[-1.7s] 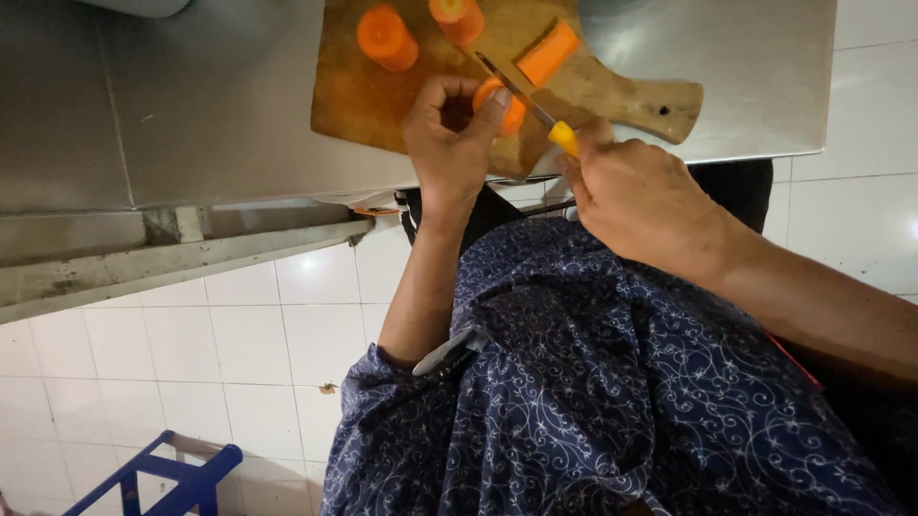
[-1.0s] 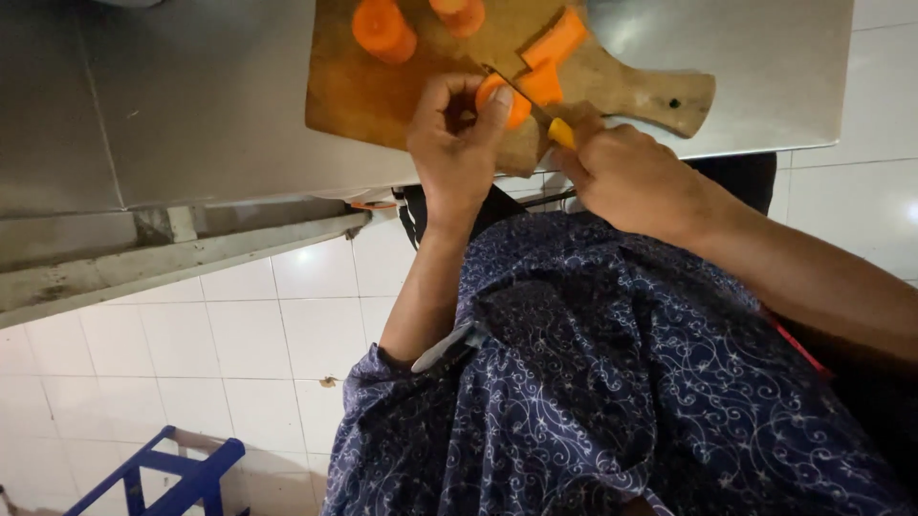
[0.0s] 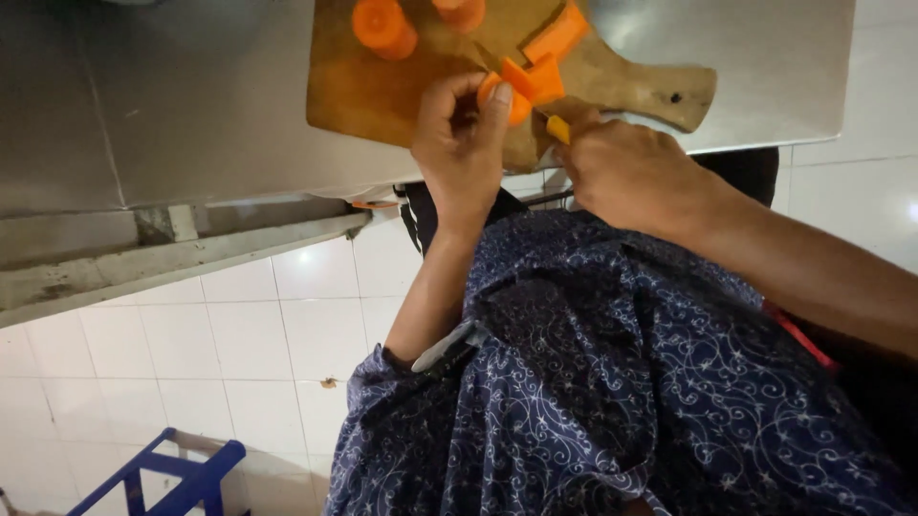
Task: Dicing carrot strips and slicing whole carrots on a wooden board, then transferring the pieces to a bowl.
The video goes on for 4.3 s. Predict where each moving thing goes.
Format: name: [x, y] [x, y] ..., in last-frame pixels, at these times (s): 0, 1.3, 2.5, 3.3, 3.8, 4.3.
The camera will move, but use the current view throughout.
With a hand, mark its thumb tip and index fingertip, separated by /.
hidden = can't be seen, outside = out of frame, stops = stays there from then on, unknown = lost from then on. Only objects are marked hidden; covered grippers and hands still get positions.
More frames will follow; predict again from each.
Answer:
right hand: [560, 162]/[572, 143] [566, 157]/[599, 155] [576, 171]/[577, 164] [566, 152]/[589, 135] [564, 160]/[602, 155] [564, 163]/[568, 151]

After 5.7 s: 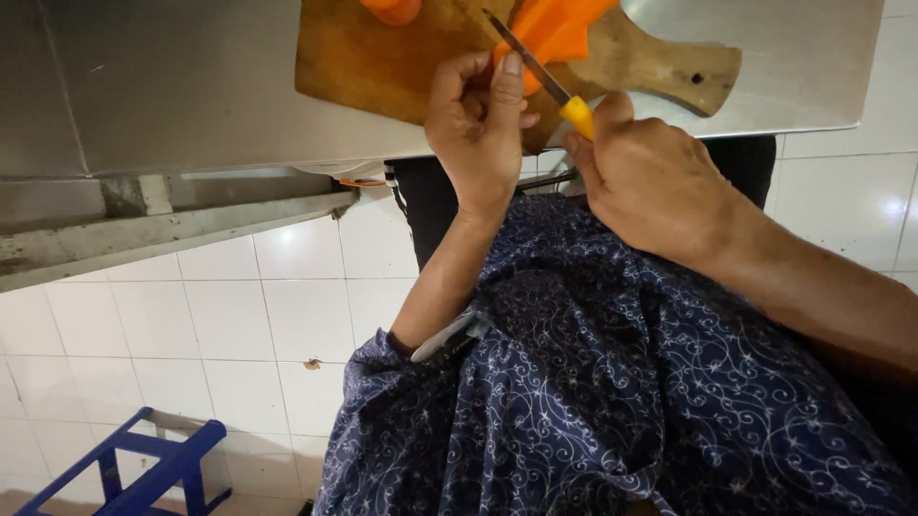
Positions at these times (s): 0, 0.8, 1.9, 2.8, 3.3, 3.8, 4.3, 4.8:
yellow-handled knife: [556, 92] [542, 95] [553, 98] [550, 95] [548, 98] [539, 110] [538, 97] [539, 111]
thick peeled carrot chunk: [516, 69] [520, 69] [517, 71] [512, 72] [508, 73] [517, 75] [491, 73] [492, 74]
left hand: [510, 66]/[496, 66] [508, 67]/[500, 68] [505, 70]/[499, 70] [502, 71]/[495, 73] [499, 74]/[494, 74] [510, 76]/[505, 73] [473, 89]/[480, 90] [519, 89]/[474, 48]
right hand: [570, 142]/[611, 134] [566, 146]/[561, 143] [561, 145]/[601, 143] [562, 142]/[600, 143] [560, 147]/[598, 138] [553, 150]/[551, 140] [545, 131]/[556, 121] [552, 142]/[571, 137]

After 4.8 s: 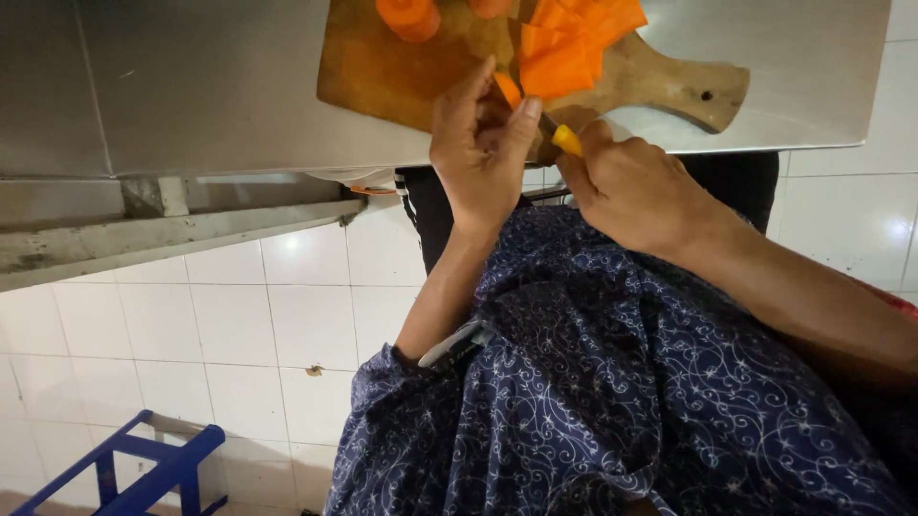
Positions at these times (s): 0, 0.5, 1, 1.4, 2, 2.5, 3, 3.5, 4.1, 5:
yellow-handled knife: [549, 126] [553, 117] [547, 120] [554, 123] [565, 118] [558, 127] [555, 124] [550, 119] [549, 123] [560, 88]
thick peeled carrot chunk: [506, 90] [495, 92] [503, 112] [508, 98] [515, 92] [511, 87] [520, 93] [521, 94] [518, 84] [489, 53]
left hand: [531, 105]/[489, 65] [505, 112]/[489, 93] [514, 116]/[500, 99] [509, 100]/[494, 85] [512, 101]/[494, 80] [515, 97]/[502, 82] [519, 97]/[503, 80] [519, 95]/[503, 77] [522, 97]/[505, 78] [465, 71]/[452, 40]
right hand: [562, 156]/[579, 151] [568, 154]/[588, 148] [563, 159]/[581, 150] [569, 159]/[596, 164] [579, 163]/[607, 165] [571, 172]/[601, 167] [570, 167]/[602, 170] [563, 168]/[589, 152] [564, 168]/[581, 168] [562, 134]/[571, 136]

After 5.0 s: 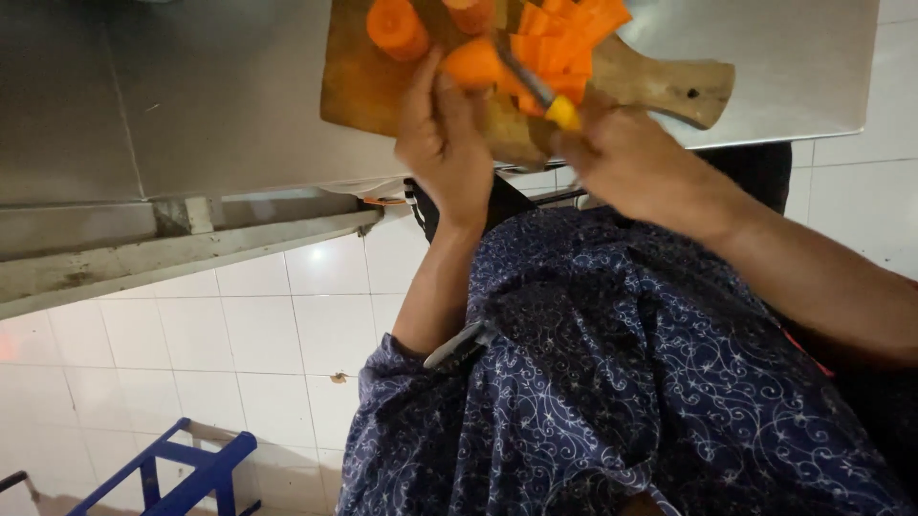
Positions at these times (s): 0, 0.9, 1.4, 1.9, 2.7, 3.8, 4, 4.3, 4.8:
yellow-handled knife: [542, 93] [562, 141] [529, 94] [555, 81] [538, 123] [543, 137] [542, 138] [533, 129] [536, 122]
pale-cored carrot chunk: [469, 13] outside [464, 120] [468, 121] [490, 119] stops
pile of carrot slices: [564, 49] [560, 57] [549, 41] [545, 55] stops
left hand: [449, 83]/[436, 55] outside [474, 121]/[454, 92] [475, 122]/[432, 67] [482, 118]/[476, 94] [494, 109]/[484, 115] [491, 111]/[480, 121] [492, 109]/[482, 122] [490, 111]/[475, 112]
right hand: [546, 138]/[557, 139] [590, 166]/[602, 174] [552, 119]/[569, 88] [587, 118]/[586, 69] [560, 161]/[566, 129] [565, 176]/[592, 164] [559, 176]/[594, 170] [552, 171]/[575, 165] [548, 149]/[557, 140]

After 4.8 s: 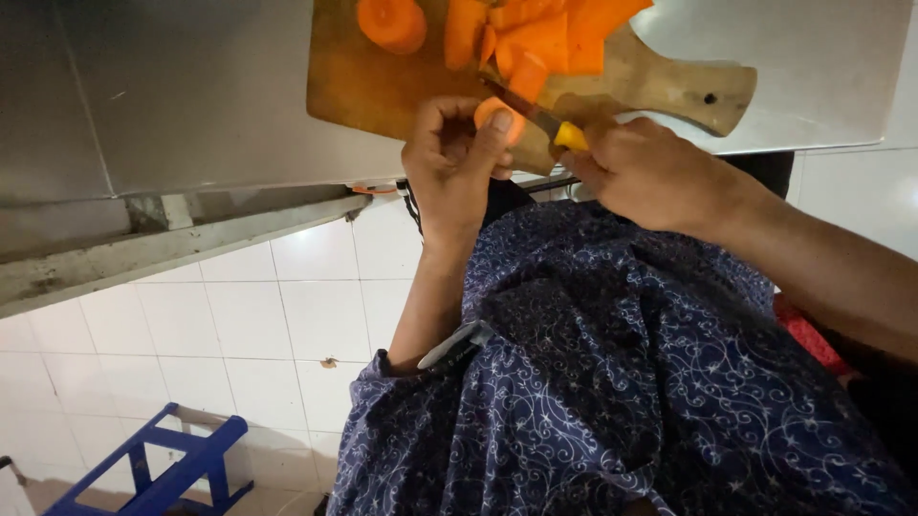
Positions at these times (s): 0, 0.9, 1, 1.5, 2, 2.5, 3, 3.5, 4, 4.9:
yellow-handled knife: [548, 123] [543, 140] [543, 134] [555, 126] [550, 140] [550, 143] [546, 140] [549, 140] [545, 147] [552, 131]
left hand: [501, 115]/[483, 113] [497, 122]/[483, 132] [497, 121]/[480, 134] [492, 123]/[487, 133] [492, 126]/[487, 134] [494, 135]/[486, 142] [497, 137]/[491, 131] [494, 132]/[479, 124] [497, 135]/[485, 126] [487, 135]/[484, 133]
right hand: [560, 154]/[568, 142] [557, 177]/[589, 183] [556, 176]/[591, 192] [567, 171]/[592, 146] [563, 184]/[603, 173] [563, 184]/[606, 168] [563, 200]/[580, 178] [560, 185]/[598, 179] [553, 189]/[597, 182] [570, 174]/[599, 174]

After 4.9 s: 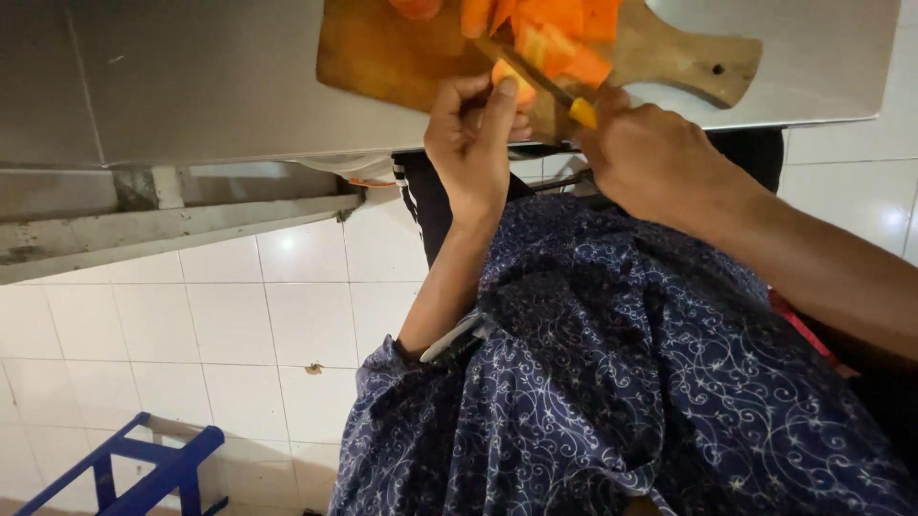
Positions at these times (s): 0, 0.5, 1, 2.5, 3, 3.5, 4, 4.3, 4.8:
yellow-handled knife: [564, 97] [555, 111] [552, 117] [556, 120] [546, 118] [559, 99] [555, 113] [567, 106] [567, 116]
left hand: [505, 90]/[499, 92] [506, 92]/[496, 88] [512, 98]/[501, 91] [511, 102]/[497, 87] [516, 104]/[505, 91] [506, 93]/[500, 86] [504, 92]/[503, 77] stops
right hand: [581, 140]/[608, 143] [562, 156]/[605, 147] [561, 159]/[600, 155] [563, 162]/[608, 158] [575, 162]/[582, 166] [565, 141]/[597, 143] [562, 149]/[595, 156] [572, 152]/[610, 151] [573, 159]/[615, 155]

